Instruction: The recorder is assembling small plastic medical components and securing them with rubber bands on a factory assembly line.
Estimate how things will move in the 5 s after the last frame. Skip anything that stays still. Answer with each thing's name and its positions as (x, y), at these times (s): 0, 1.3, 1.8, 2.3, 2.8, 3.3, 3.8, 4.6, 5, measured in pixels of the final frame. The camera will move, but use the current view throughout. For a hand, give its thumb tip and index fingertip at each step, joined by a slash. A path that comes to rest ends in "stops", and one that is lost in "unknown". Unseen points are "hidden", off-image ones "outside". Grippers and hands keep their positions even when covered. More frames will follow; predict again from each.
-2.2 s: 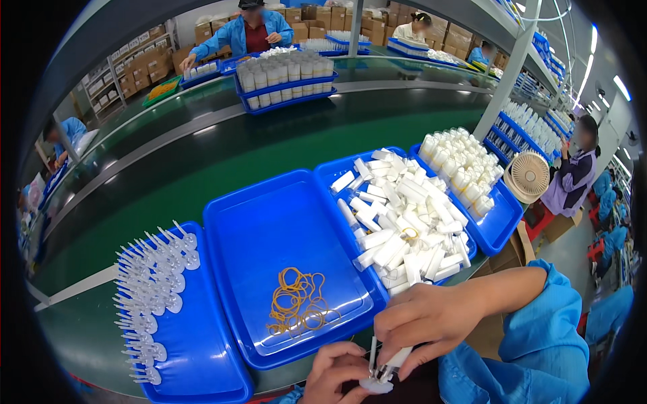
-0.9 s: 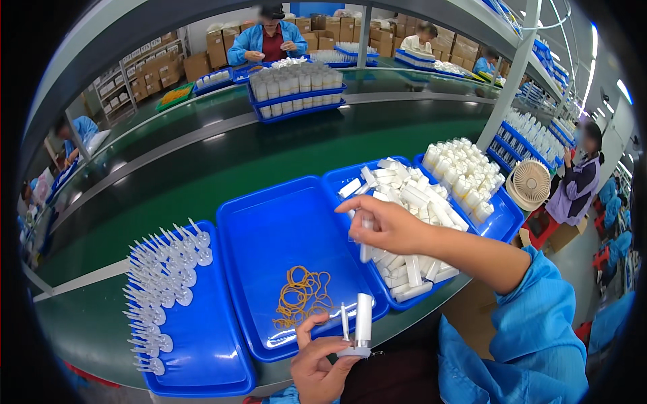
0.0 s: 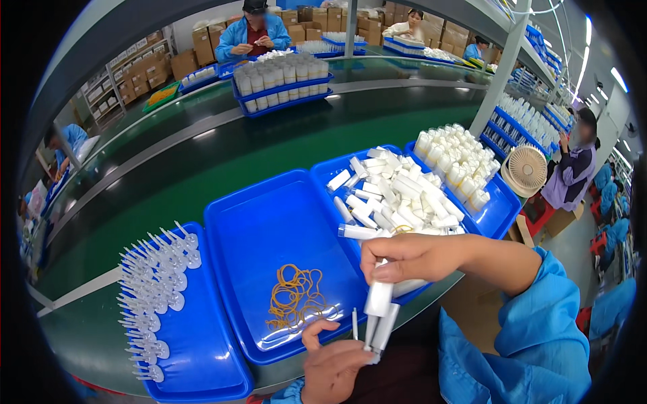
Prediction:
clear pronged applicator base: (368, 355) (347, 349) (359, 353) (378, 361) (381, 366) (335, 343) (346, 347) (359, 351) (359, 349)
white plastic tube: (385, 327) (356, 317) (375, 323) (395, 337) (401, 340) (348, 310) (346, 314) (370, 319) (368, 319)
white plastic tube: (380, 293) hidden (365, 319) hidden hidden hidden (335, 312) (358, 318) (357, 318)
white plastic tube: hidden (353, 223) (356, 282) (384, 304) (392, 318) (333, 312) (320, 319) (341, 317) (339, 316)
white plastic tube: (339, 180) (339, 180) (339, 180) (339, 180) (339, 180) (338, 177) (338, 176) (349, 278) (347, 277)
left hand: (366, 354)/(366, 352) (349, 351)/(341, 342) (357, 355)/(354, 349) (373, 362)/(380, 366) (375, 369)/(375, 365) (339, 343)/(328, 338) (347, 349)/(341, 345) (363, 352)/(356, 347) (359, 351)/(354, 346)
right hand: (372, 284)/(372, 285) (343, 235)/(331, 209) (355, 279)/(336, 270) (393, 308)/(378, 303) (399, 323)/(383, 322) (331, 216)/(311, 187) (334, 184)/(327, 164) (340, 272)/(333, 269) (336, 271)/(333, 270)

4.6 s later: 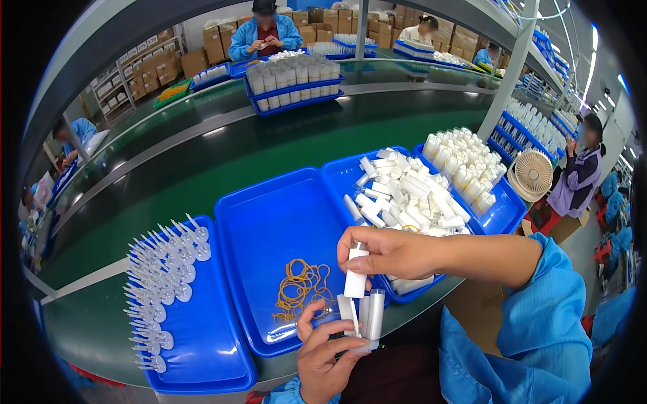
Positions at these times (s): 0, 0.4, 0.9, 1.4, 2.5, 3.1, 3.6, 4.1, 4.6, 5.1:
clear pronged applicator base: (364, 345) (363, 344) (363, 342) (366, 362) (268, 351) (340, 348) (341, 375) (391, 347) (512, 192) (500, 189)
white plastic tube: (356, 273) (354, 271) (357, 284) (362, 339) hidden hidden hidden hidden hidden hidden
yellow rubber band: hidden hidden hidden hidden (289, 289) (346, 309) (370, 355) (367, 350) hidden hidden
left hand: (367, 347)/(361, 342) (363, 345)/(359, 340) (368, 343)/(361, 325) (369, 360)/(327, 362) (298, 339)/(278, 334) (359, 343)/(285, 300) (364, 359)/(325, 352) (382, 359)/(372, 333) (185, 355)/(166, 340) (165, 346)/(153, 338)
right hand: (347, 266)/(340, 264) (344, 266)/(341, 265) (351, 280)/(350, 273) (359, 341)/(355, 336) (286, 287)/(284, 278) (378, 299)/(349, 307) (405, 336)/(363, 321) (387, 358)/(382, 339) (511, 190)/(521, 179) (493, 184)/(496, 179)

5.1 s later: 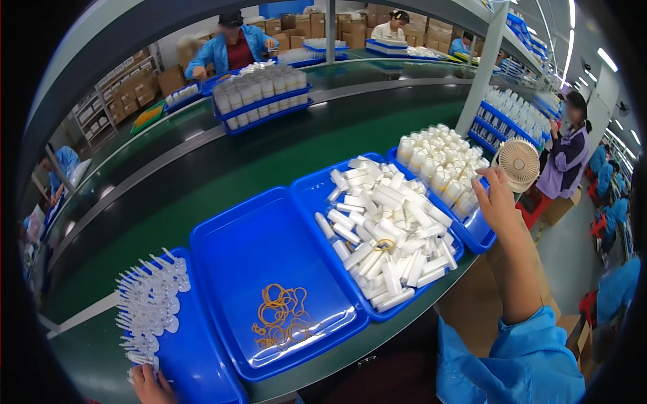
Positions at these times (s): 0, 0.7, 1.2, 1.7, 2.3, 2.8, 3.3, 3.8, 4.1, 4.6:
clear pronged applicator base: (148, 372) (240, 383) (334, 359) (342, 359) (346, 367) (328, 368) (343, 369) (348, 377) (350, 375) (318, 361)
white plastic tube: hidden (333, 219) (346, 263) (351, 298) (354, 345) (336, 338) (361, 340) (369, 355) (364, 367) (322, 335)
white plastic tube: hidden hidden hidden hidden hidden (357, 204) (345, 310) (364, 318) (358, 349) hidden
left hand: (163, 373)/(151, 366) (241, 390)/(220, 382) (334, 363)/(329, 356) (339, 361)/(338, 353) (344, 363)/(333, 358) (332, 368)/(321, 359) (344, 370)/(343, 364) (356, 375)/(358, 368) (350, 375)/(348, 373) (326, 363)/(314, 357)
right hand: (474, 183)/(477, 176) (344, 219)/(330, 216) (336, 269)/(342, 251) (346, 301)/(344, 288) (356, 344)/(340, 329) (359, 216)/(356, 205) (355, 313)/(334, 309) (365, 335)/(352, 330) (360, 368)/(350, 359) (332, 238)/(337, 217)

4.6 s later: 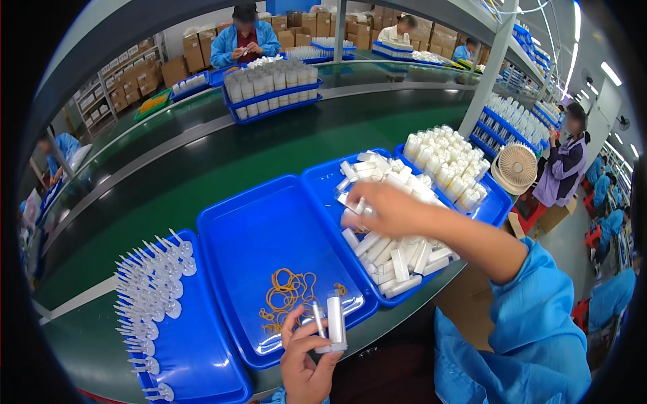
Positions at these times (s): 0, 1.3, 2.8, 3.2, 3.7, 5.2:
clear pronged applicator base: (331, 346) (353, 352) (352, 354) (361, 354) (364, 359) (321, 373)
white plastic tube: (336, 319) (371, 325) (356, 327) (373, 325) (378, 330) hidden
white plastic tube: (356, 210) (361, 284) (328, 325) (342, 320) (349, 325) hidden
white plastic tube: hidden hidden (366, 189) (351, 281) (361, 294) hidden
left hand: (338, 349)/(328, 341) (351, 352)/(350, 349) (353, 355)/(346, 350) (361, 352)/(358, 348) (367, 358)/(365, 353) (349, 380)/(339, 356)
right hand: (347, 224)/(351, 205) (358, 290)/(353, 286) (363, 206)/(351, 177) (336, 278)/(325, 273) (341, 294)/(344, 282) (312, 282)/(308, 265)

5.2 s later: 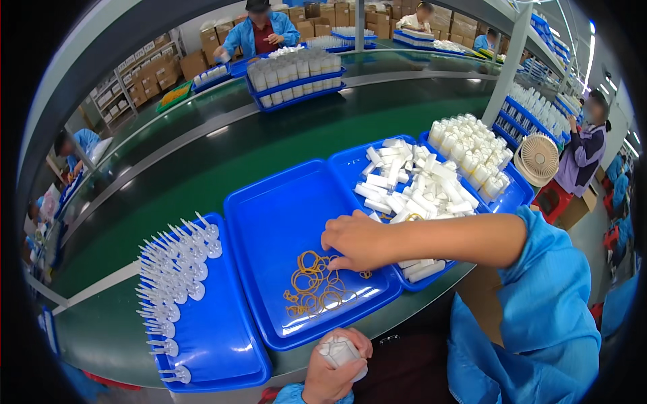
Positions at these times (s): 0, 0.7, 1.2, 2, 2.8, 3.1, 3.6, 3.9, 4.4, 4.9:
clear pronged applicator base: (342, 357) (313, 396) (343, 348) (529, 174) (504, 172) stops
clear pronged applicator base: (181, 375) (181, 375) (181, 375) hidden (187, 295) (306, 338) (398, 335) (403, 334) (410, 336) (401, 345)
yellow rubber band: (329, 263) (374, 347) (378, 373) hidden hidden hidden hidden hidden hidden hidden
white plastic tube: hidden hidden hidden hidden hidden (392, 182) (413, 257) (415, 259) (429, 276) (415, 314)
left hand: (370, 363)/(361, 339) outside/(353, 401) (376, 354)/(311, 294) (210, 329)/(201, 310) (189, 298)/(181, 289) (294, 343)/(282, 332) (397, 341)/(393, 332) (401, 337)/(398, 333) (408, 336)/(406, 334) (402, 344)/(394, 334)
right hand: (335, 266)/(332, 249) (387, 320)/(382, 326) (459, 387)/(433, 398) (528, 172)/(538, 166) (437, 205)/(428, 188) (404, 191)/(395, 182) (412, 248)/(390, 240) (411, 249)/(400, 248) (425, 275)/(424, 269) (412, 316)/(405, 311)

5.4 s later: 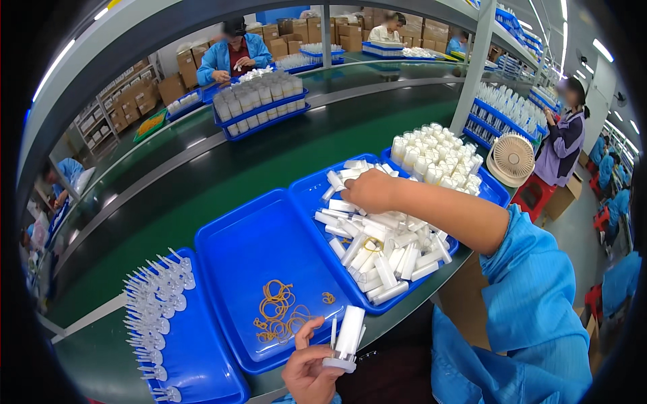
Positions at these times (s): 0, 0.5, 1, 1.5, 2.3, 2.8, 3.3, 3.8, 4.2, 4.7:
clear pronged applicator base: (339, 364) (354, 353) (360, 348) (360, 347) (345, 347) (336, 353) (350, 351) (360, 366) (334, 349) (328, 357)
white plastic tube: (349, 332) (364, 320) (370, 315) (372, 316) (353, 317) (342, 322) (360, 322) (378, 340) (343, 318) (325, 325)
white plastic tube: (349, 189) (355, 236) (356, 275) (360, 281) (340, 318) (345, 320) (349, 323) hidden hidden hidden
white plastic tube: hidden hidden hidden hidden hidden (358, 207) (345, 284) (366, 319) (328, 318) (306, 329)
left hand: (339, 364)/(326, 349) (352, 353)/(350, 348) (357, 346)/(357, 344) (360, 345)/(360, 342) (344, 346)/(333, 343) (336, 351)/(332, 347) (348, 349)/(349, 349) (360, 356)/(350, 355) (339, 347)/(326, 343) (337, 358)/(323, 355)
right hand: (363, 201)/(350, 197) (340, 244)/(336, 228) (350, 268)/(335, 260) (352, 275)/(350, 273) (355, 257)/(340, 242) (348, 224)/(336, 210) (335, 285)/(331, 281) (358, 326)/(359, 317) (324, 220)/(320, 208) (332, 208)/(325, 201)

